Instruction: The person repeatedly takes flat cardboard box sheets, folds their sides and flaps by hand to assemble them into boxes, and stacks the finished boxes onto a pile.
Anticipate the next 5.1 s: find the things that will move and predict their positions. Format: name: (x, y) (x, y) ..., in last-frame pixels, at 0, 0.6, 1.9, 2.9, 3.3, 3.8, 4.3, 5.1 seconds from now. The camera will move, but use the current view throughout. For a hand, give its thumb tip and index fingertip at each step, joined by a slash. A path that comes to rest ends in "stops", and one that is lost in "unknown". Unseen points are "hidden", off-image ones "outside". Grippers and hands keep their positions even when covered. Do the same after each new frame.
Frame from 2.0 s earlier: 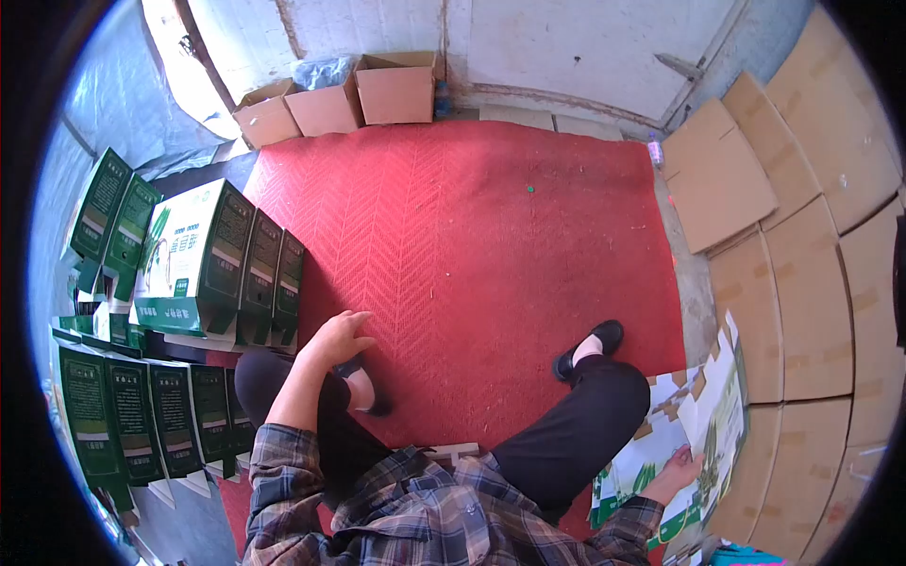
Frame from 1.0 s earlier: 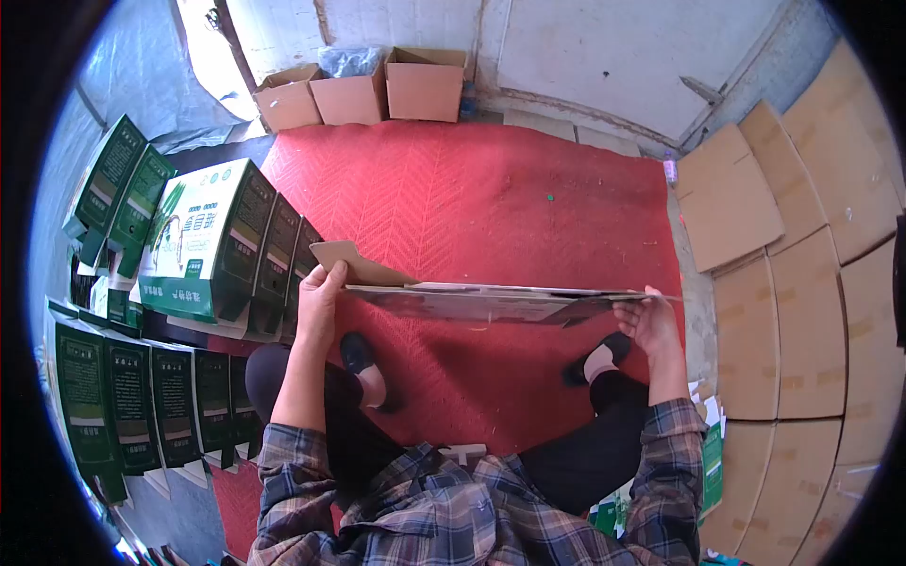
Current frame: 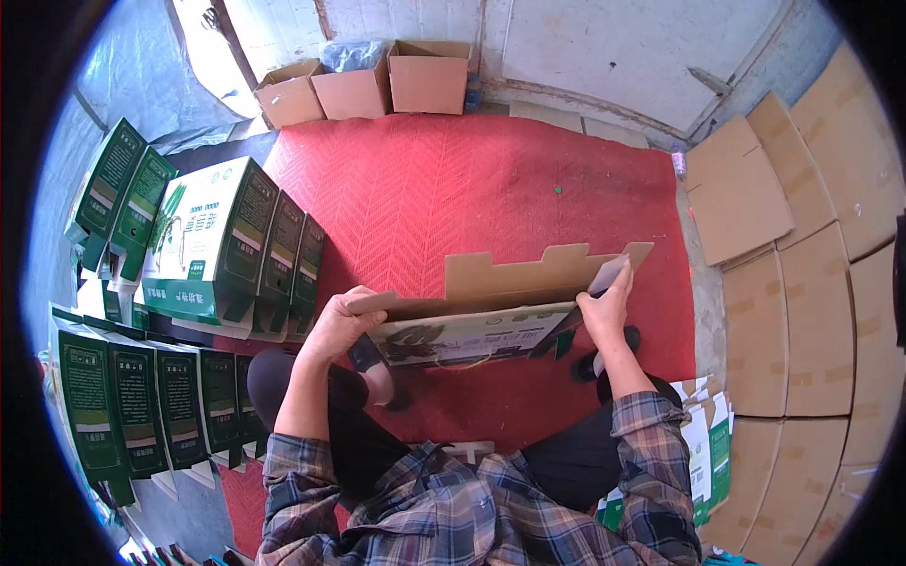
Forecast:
green and white printed gift box: (481, 311) (475, 277) (498, 281) (489, 297) (477, 293) (484, 289) (486, 290) (489, 297)
left hand: (385, 311)/(391, 303) (347, 270)/(355, 271) (417, 262)/(418, 222) (435, 323)/(422, 279) (368, 285)/(350, 240) (419, 301)/(415, 264) (440, 334)/(437, 296) (374, 266)/(395, 266)
right hand: (584, 289)/(631, 257) (607, 304)/(610, 255) (615, 304)/(615, 266) (592, 317)/(596, 274) (576, 312)/(575, 290) (565, 301)/(570, 274) (550, 337)/(549, 301) (591, 292)/(582, 299)

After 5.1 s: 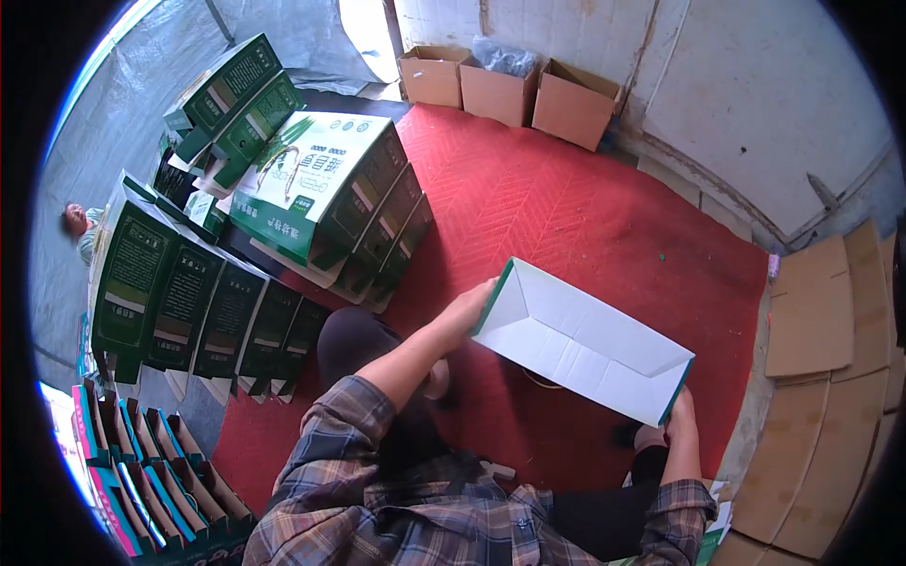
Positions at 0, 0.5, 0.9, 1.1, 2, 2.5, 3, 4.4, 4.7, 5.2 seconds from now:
green and white printed gift box: (583, 341) (594, 328) (569, 351) (572, 360) (566, 364) (564, 362) (573, 363) (567, 357) (569, 355) (564, 341)
left hand: (492, 274)/(509, 280) (489, 293)/(498, 295) (483, 301)/(489, 314) (484, 299)/(488, 313) (479, 347)/(486, 297) (476, 337)/(486, 290) (511, 361)/(508, 311) (510, 383)/(542, 346) (511, 386)/(542, 345) (519, 371)/(533, 327)
right hand: (670, 368)/(657, 371) (663, 382)/(659, 373) (649, 393)/(643, 391) (657, 397)/(647, 397) (629, 415)/(650, 372) (623, 406)/(656, 362) (623, 402)/(660, 358) (597, 419)/(608, 372) (596, 420)/(609, 371) (654, 388)/(667, 356)

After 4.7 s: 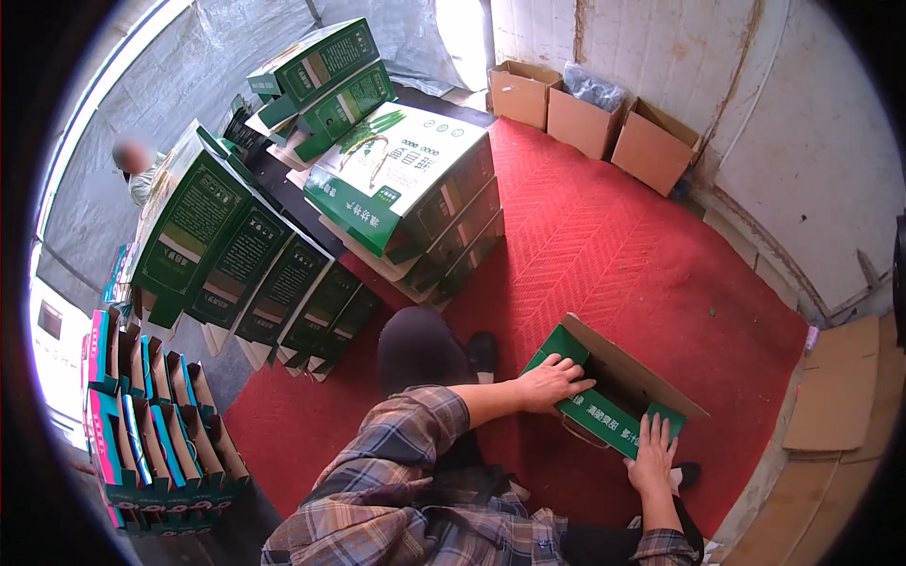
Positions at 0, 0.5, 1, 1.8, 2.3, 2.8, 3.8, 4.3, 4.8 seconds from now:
green and white printed gift box: (616, 392) (617, 378) (554, 164) (386, 120) (388, 130) (387, 142) (353, 106) stops
stack of three green gift boxes: (413, 198) (413, 198) (413, 198) (413, 198) (413, 198) (447, 223) (399, 186) stops
left hand: (557, 412)/(595, 378) (569, 399)/(591, 360) (499, 218)/(495, 207) (343, 135)/(359, 144) (479, 246)/(481, 230) (485, 260)/(473, 240) (450, 260)/(441, 246) (517, 277)/(532, 249) (562, 406)/(577, 382)
right hand: (626, 459)/(649, 414) (688, 437)/(705, 409) (690, 433)/(704, 408) (670, 436)/(682, 412) (666, 426)/(676, 399) (650, 398)/(659, 377) (705, 400)/(714, 382) (687, 526)/(694, 519) outside

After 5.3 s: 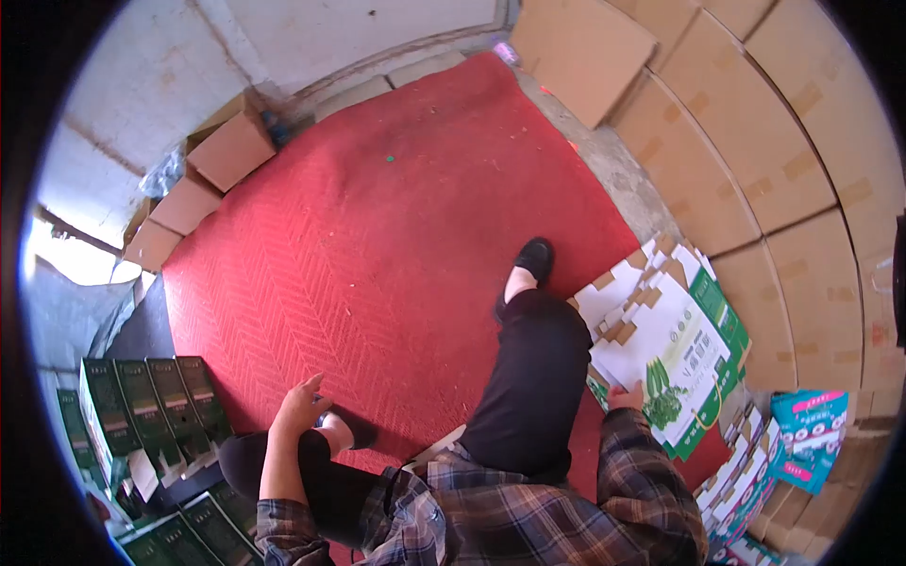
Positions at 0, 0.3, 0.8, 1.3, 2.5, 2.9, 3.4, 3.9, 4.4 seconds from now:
green and white printed gift box: (668, 354) (674, 352) (577, 188) (220, 375) (263, 343) (263, 343) (229, 354) (223, 359) (267, 350)
left hand: (329, 397)/(320, 369) (327, 396)/(316, 364) (311, 393)/(299, 358) (212, 380)/(191, 363) (252, 380)/(254, 367) (256, 381)/(259, 368) (218, 381)/(226, 373) (214, 372)/(176, 348) (284, 391)/(265, 355)
right hand: (634, 373)/(627, 374) (658, 354)/(668, 359) (653, 255)/(644, 247) (471, 212)/(455, 200) (424, 192)/(447, 182) (389, 258)/(420, 194) (404, 271)/(392, 234) (414, 284)/(408, 255) (426, 291)/(421, 274)

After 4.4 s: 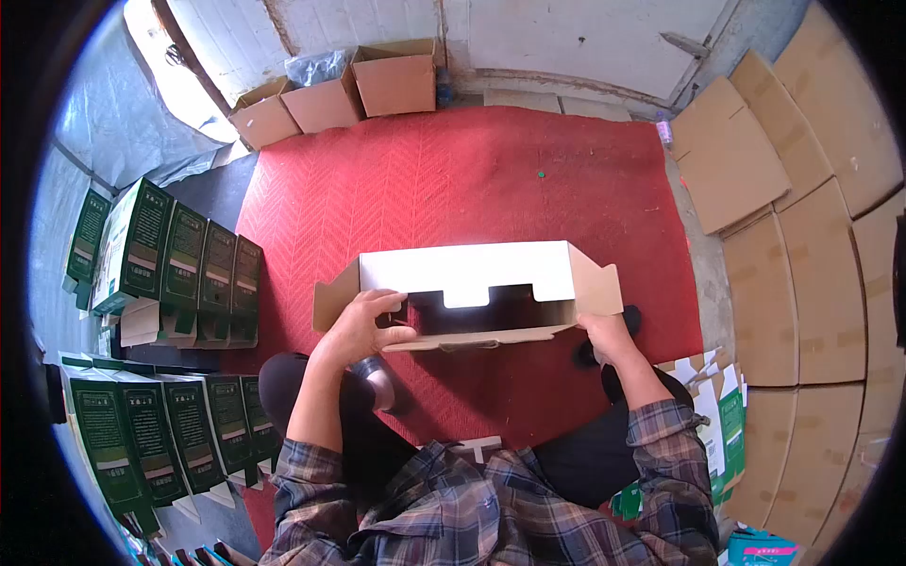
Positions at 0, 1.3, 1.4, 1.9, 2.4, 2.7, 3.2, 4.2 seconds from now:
green and white printed gift box: (467, 294) (460, 288) (461, 289) (463, 293) (463, 337) (467, 338) (468, 285) (467, 319)
left hand: (415, 337)/(400, 291) (396, 313)/(402, 282) (410, 322)/(410, 290) (418, 333)/(412, 306) (339, 292)/(337, 284) (352, 289)/(371, 289) (372, 340)/(375, 309) (402, 338)/(392, 311)
right hand: (578, 310)/(575, 293) (531, 319)/(527, 274) (533, 326)/(525, 279) (534, 331)/(526, 301) (576, 284)/(569, 291) (578, 275)/(562, 296) (571, 309)/(567, 299) (551, 301)/(551, 297)

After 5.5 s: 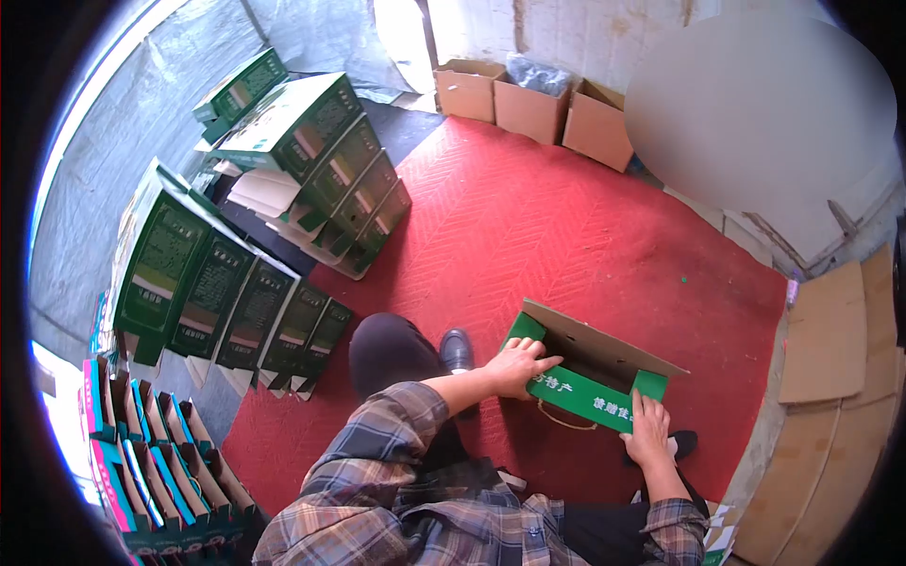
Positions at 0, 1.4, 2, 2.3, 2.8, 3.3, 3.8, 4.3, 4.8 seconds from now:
green and white printed gift box: (587, 372) (579, 367) (557, 183) (384, 155) (370, 338) (358, 375) (356, 374) (345, 359) (323, 345)
left hand: (531, 392)/(560, 356) (526, 391)/(556, 357) (530, 280)/(499, 221) (376, 267)/(351, 234) (359, 393)/(368, 385) (353, 415)/(366, 410) (350, 415)/(362, 410) (339, 397)/(348, 391) (312, 375)/(325, 370)
right hand: (623, 434)/(637, 390) (624, 429)/(644, 379) (708, 368)/(724, 342) (689, 358)/(701, 331) (676, 370)/(683, 346) (668, 380)/(674, 358) (711, 391)/(718, 372) (740, 419)/(748, 402) (693, 508)/(701, 500)

